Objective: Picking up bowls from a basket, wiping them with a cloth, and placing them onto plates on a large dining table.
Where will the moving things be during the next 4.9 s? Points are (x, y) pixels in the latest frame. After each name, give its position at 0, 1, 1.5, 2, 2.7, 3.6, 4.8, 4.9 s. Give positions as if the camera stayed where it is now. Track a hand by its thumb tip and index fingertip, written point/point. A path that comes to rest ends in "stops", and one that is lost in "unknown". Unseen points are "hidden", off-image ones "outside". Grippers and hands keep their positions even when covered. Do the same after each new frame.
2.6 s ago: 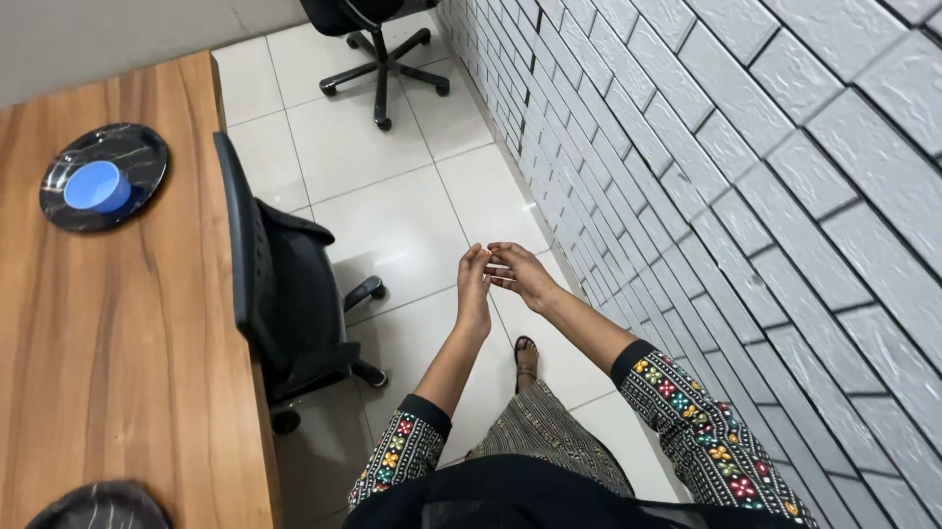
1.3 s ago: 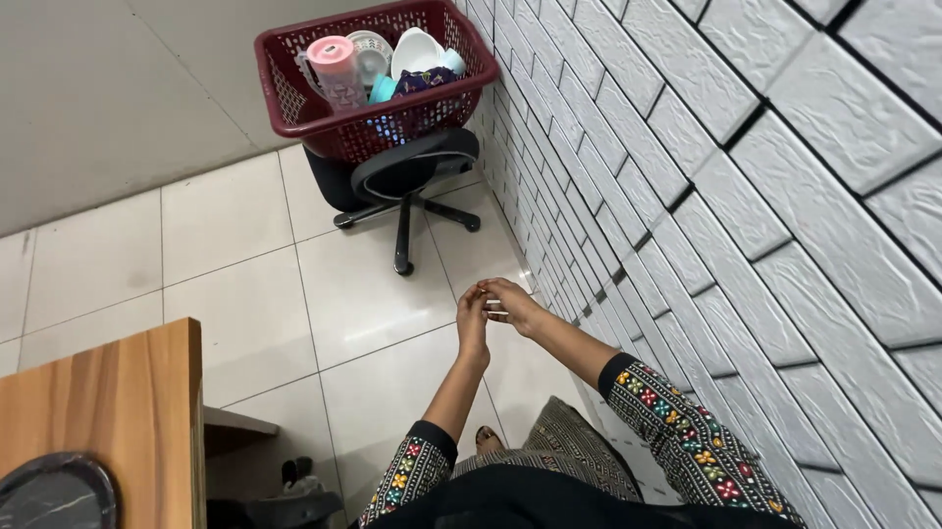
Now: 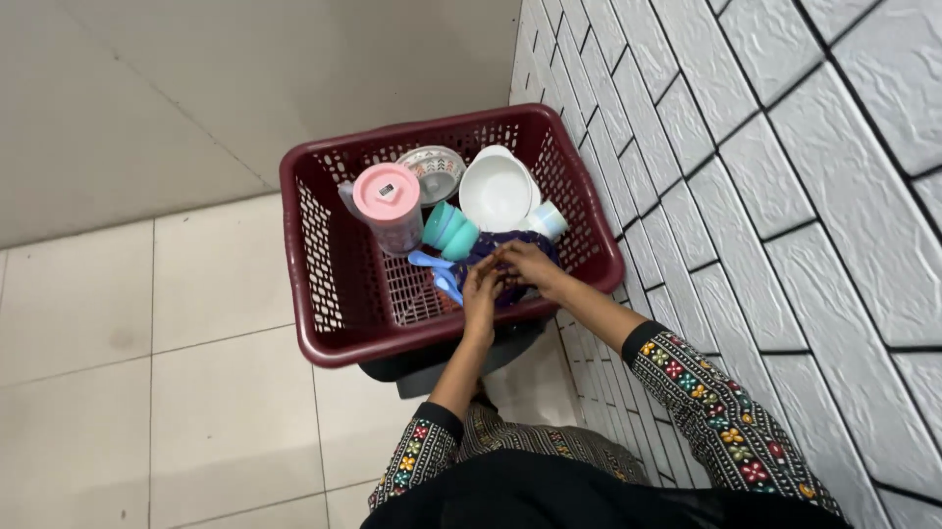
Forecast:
teal plastic bowl: (459, 240) (447, 250) (411, 302) hidden hidden (288, 496) outside (337, 521)
purple floral cloth: (511, 262) (493, 275) (424, 238) (372, 434) outside (348, 439) (339, 502) (338, 489)
left hand: (494, 271)/(495, 257) (447, 264)/(443, 258) (398, 301)/(403, 302) (377, 409)/(351, 400) (329, 499)/(334, 479) (357, 480)/(334, 459) (385, 504)/(290, 519) outside/(321, 504)
right hand: (499, 247)/(494, 251) (508, 291)/(497, 269) (454, 240)/(436, 211) (352, 429)/(311, 406) (316, 525)/(283, 507) (297, 414)/(297, 421) (309, 509)/(294, 506) (312, 513)/(297, 508)

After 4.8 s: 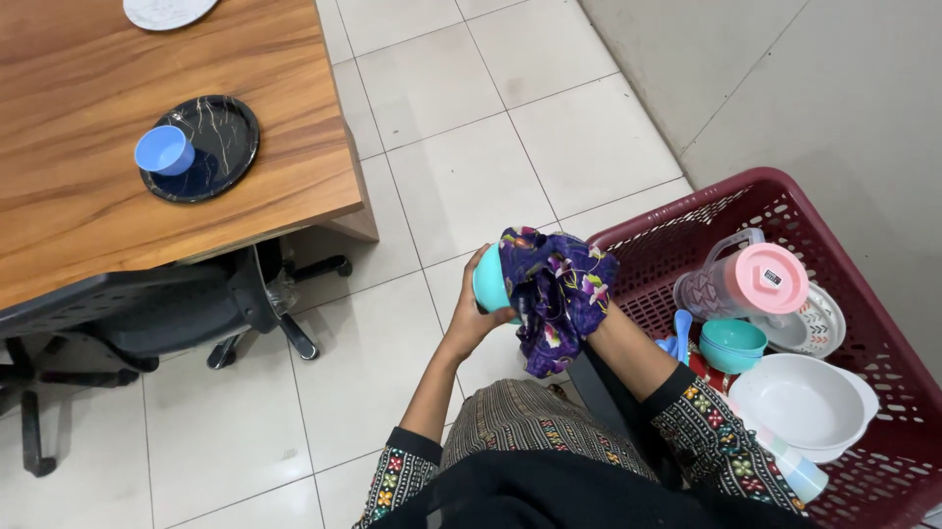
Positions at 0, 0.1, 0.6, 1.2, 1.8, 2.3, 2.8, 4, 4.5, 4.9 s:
teal plastic bowl: (495, 278) (499, 287) (479, 303) (474, 281) (495, 279) (501, 272) (497, 264) (499, 267) (489, 254) (529, 271)
purple floral cloth: (558, 291) (568, 287) (496, 311) (497, 303) (522, 281) (532, 275) (524, 274) (523, 309) (605, 212) (551, 263)
left hand: (527, 325)/(487, 248) (494, 311)/(486, 266) (448, 295)/(493, 290) (474, 306)/(462, 244) (498, 313)/(478, 242) (495, 295)/(481, 241) (477, 272)/(488, 254) (463, 265)/(504, 271) (453, 251)/(464, 242) (526, 284)/(542, 286)
right hand: (508, 262)/(501, 248) (505, 266)/(499, 251) (500, 330)/(484, 298) (478, 344)/(479, 291) (502, 290)/(502, 265) (510, 291)/(509, 264) (503, 292)/(502, 260) (498, 314)/(503, 278) (604, 211)/(615, 202) (538, 291)/(541, 252)

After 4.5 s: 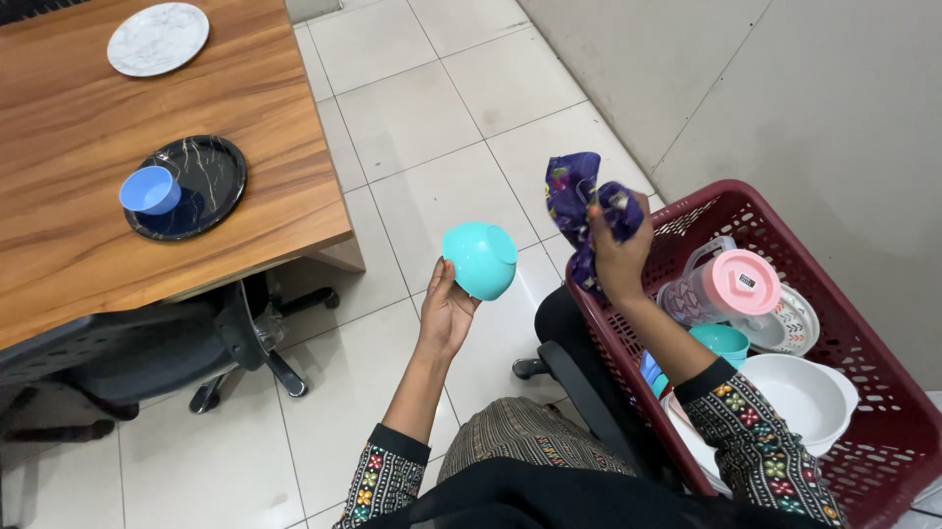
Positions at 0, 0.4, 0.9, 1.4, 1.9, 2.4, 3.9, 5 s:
teal plastic bowl: (480, 260) (520, 274) (545, 253) (510, 262) (559, 264) (615, 265) (635, 318) (284, 414)
purple floral cloth: (587, 209) (538, 260) (597, 294) (598, 279) (562, 260) (644, 312) (648, 395) hidden
left hand: (445, 260)/(455, 251) (518, 288)/(534, 289) (558, 307)/(577, 280) (528, 305)/(533, 274) (557, 287)/(570, 281) (615, 318)/(629, 300) (605, 342)/(629, 345) (210, 485)/(230, 421)
right hand: (588, 210)/(598, 202) (529, 292)/(530, 253) (595, 255)/(572, 253) (609, 282)/(586, 268) (551, 307)/(571, 259) (621, 275)/(652, 251) (684, 311)/(663, 301) (329, 354)/(289, 364)

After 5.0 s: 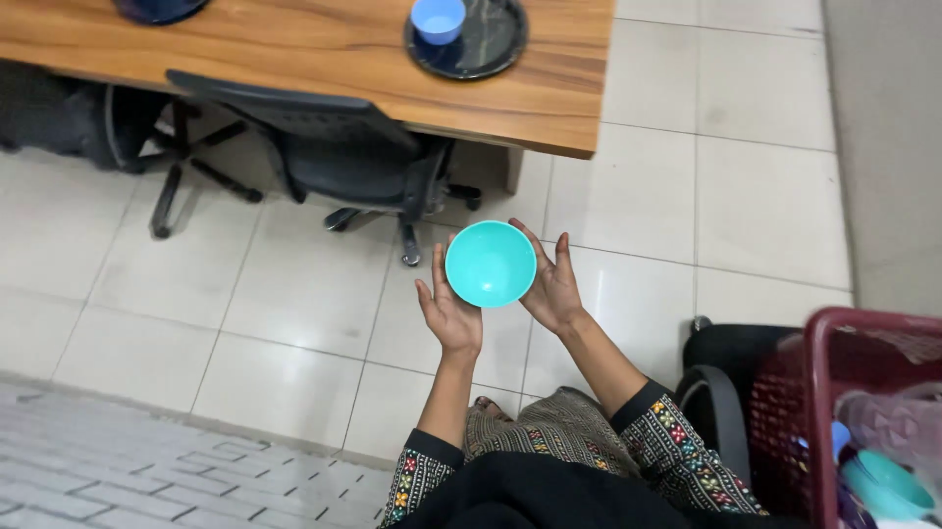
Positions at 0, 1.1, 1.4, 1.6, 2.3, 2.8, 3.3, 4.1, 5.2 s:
teal plastic bowl: (490, 263) (64, 256) outside outside outside outside outside outside outside
left hand: (414, 283)/(438, 242) outside/(30, 289) outside outside outside outside outside outside outside
right hand: (565, 233)/(508, 224) (64, 191)/(59, 227) outside outside outside outside outside outside outside

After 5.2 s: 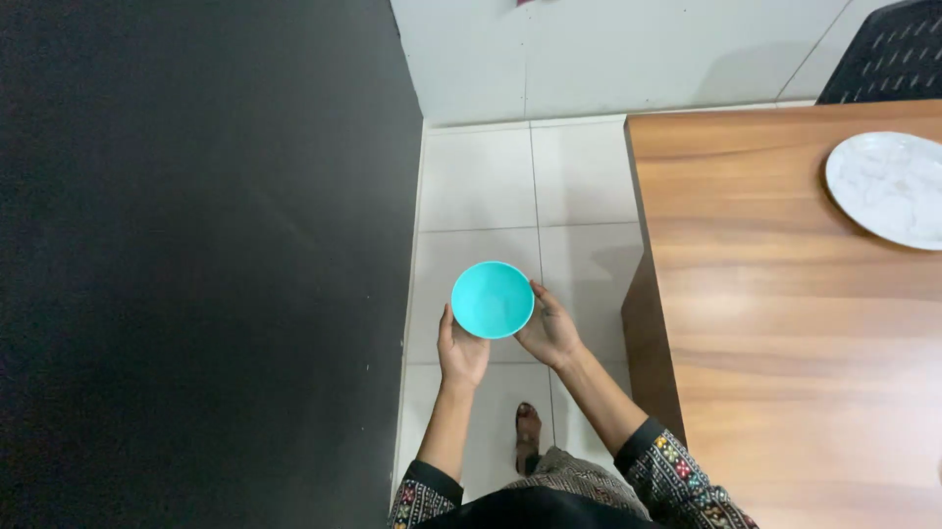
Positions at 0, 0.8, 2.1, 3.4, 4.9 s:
teal plastic bowl: (492, 300) (554, 61) outside (746, 253) outside
left hand: (449, 301)/(466, 285) (520, 75)/(535, 70) outside (771, 232)/(748, 265) outside
right hand: (537, 278)/(515, 274) (586, 56)/(570, 52) outside (704, 272)/(715, 279) outside

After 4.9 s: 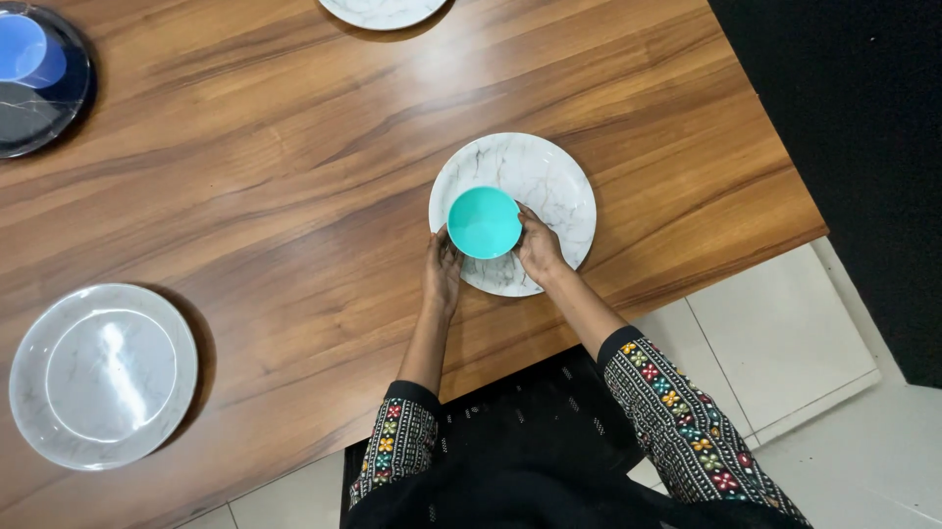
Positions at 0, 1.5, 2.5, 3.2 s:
teal plastic bowl: (484, 222) (454, 272) hidden hidden
left hand: (431, 234)/(449, 223) (570, 254)/(591, 235) (776, 248)/(768, 205) (784, 114)/(767, 77)
right hand: (520, 215)/(509, 201) (685, 264)/(675, 237) (803, 248)/(811, 213) (795, 110)/(799, 63)

